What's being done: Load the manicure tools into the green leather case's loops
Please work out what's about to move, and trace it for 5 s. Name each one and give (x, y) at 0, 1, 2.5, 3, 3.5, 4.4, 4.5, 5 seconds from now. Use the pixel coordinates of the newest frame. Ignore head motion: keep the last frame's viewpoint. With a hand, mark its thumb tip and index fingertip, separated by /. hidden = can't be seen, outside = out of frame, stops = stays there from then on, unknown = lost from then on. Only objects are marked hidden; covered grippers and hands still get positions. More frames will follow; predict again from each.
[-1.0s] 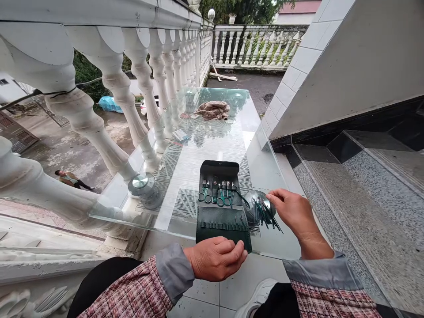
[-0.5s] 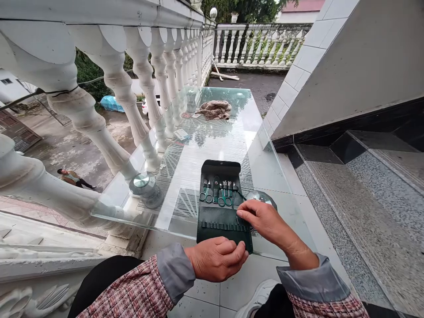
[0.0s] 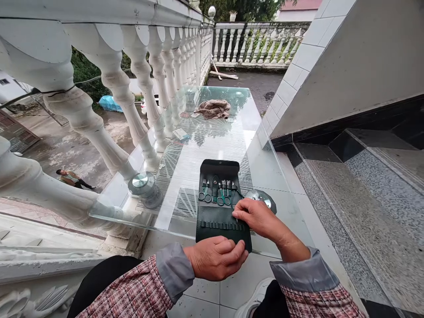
slim green manicure pick: (237, 219) (272, 208) hidden hidden hidden hidden hidden hidden
left hand: (235, 265)/(246, 255) (235, 263)/(246, 255) (235, 265)/(247, 256) (236, 265)/(247, 257) (235, 264)/(246, 256) (236, 267)/(246, 256) (236, 267)/(246, 256) (232, 243)/(242, 235)
right hand: (234, 211)/(239, 218) (274, 200)/(277, 207) (240, 211)/(243, 213) (241, 202)/(243, 200) (271, 193)/(276, 192) (248, 197)/(250, 201) (246, 197)/(249, 201) (246, 194)/(246, 199)

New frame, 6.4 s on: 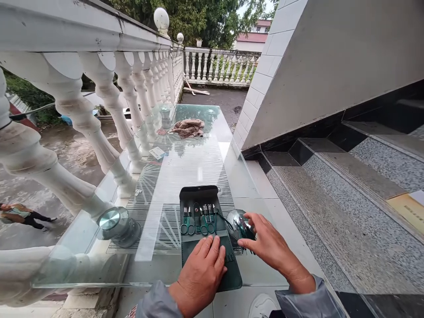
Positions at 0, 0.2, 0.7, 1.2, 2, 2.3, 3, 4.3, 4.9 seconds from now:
green leather manicure case: (205, 235) (205, 235) (204, 240) (203, 242) (203, 242) (203, 241) (202, 242) (203, 249) (203, 250)
green curved-handle cuticle nipper: (218, 216) (218, 216) (218, 216) (216, 222) (233, 218) (244, 204) (237, 200) stops
small green nail clipper: (211, 213) (211, 213) (211, 213) (211, 213) (211, 213) (211, 213) (211, 213) (210, 216) (232, 206)
left hand: (226, 266)/(225, 249) (226, 266)/(225, 249) (226, 266)/(225, 251) (224, 273)/(222, 255) (223, 275)/(222, 256) (223, 274)/(221, 255) (222, 276)/(222, 257) (227, 286)/(223, 263) (227, 287)/(224, 264)
right hand: (244, 237)/(245, 219) (256, 229)/(254, 223) (235, 220)/(232, 221) (224, 223)/(220, 224) (238, 217)/(233, 218) (253, 205)/(248, 203) (241, 200)/(238, 198) (212, 207)/(210, 210) (234, 199)/(232, 201)

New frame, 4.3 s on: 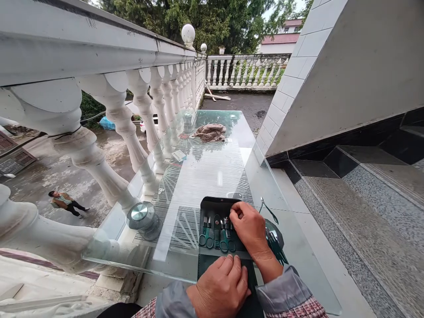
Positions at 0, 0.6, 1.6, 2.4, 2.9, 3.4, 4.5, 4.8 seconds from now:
small green nail clipper: (233, 218) (256, 211) (255, 210) (260, 211) stops
small green nail clipper: (227, 225) (227, 225) (227, 225) (229, 221) (259, 207) (250, 210) (258, 210) (256, 210)
right hand: (235, 210)/(232, 212) (258, 205)/(256, 207) (253, 208)/(251, 211) (230, 216)/(227, 215) (260, 203)/(259, 204) (249, 207)/(248, 211) (253, 207)/(250, 207) (231, 236)/(231, 241)

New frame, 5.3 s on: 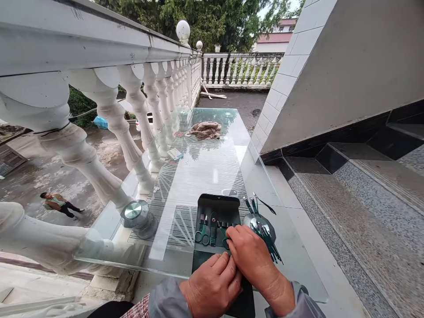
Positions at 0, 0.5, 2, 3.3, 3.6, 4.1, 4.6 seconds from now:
green manicure scissors: (228, 239) (226, 240) (243, 204) (242, 210) stops
green nail clipper: (206, 223) (206, 223) (206, 223) (206, 223) (206, 223) (204, 217) (205, 214)
large dark nail clipper: (213, 231) (213, 231) (213, 231) (213, 231) (208, 224) (203, 227) (203, 227)
left hand: (242, 287)/(242, 271) (239, 290)/(238, 287) (240, 286)/(239, 268) (240, 288)/(241, 274) (240, 290)/(241, 271) (237, 290)/(240, 274) (236, 288)/(240, 280)
right hand: (233, 239)/(229, 242) (233, 238)/(228, 241) (251, 211)/(246, 210) (217, 239)/(213, 234) (217, 226)/(214, 222) (219, 222)/(207, 220) (213, 223)/(202, 221)

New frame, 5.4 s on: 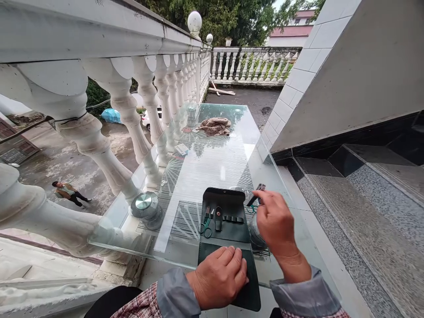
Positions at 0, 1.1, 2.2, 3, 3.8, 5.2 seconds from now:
green manicure scissors: (206, 227) (206, 227) (203, 225) (203, 231) (202, 227) (267, 225)
left hand: (247, 280)/(246, 263) (244, 276)/(243, 260) (199, 226)/(197, 227) (191, 232)/(198, 230) (192, 225)/(200, 221) (204, 226)/(206, 221)
right hand: (263, 206)/(249, 192) (252, 215)/(243, 208) (224, 227)/(216, 224) (223, 229)/(217, 225) (212, 241)/(207, 233) (264, 215)/(263, 216)

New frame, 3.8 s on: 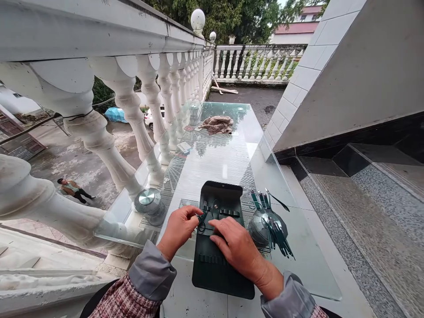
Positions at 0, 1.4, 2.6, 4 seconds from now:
green manicure scissors: (203, 222) (268, 220) (264, 214) (264, 214)
left hand: (194, 220)/(202, 216) (206, 221)/(207, 216) (207, 223)/(207, 225) (200, 223)/(199, 226)
right hand: (213, 236)/(209, 227) (265, 210)/(264, 212) (221, 225)/(217, 219) (222, 226)/(217, 219)

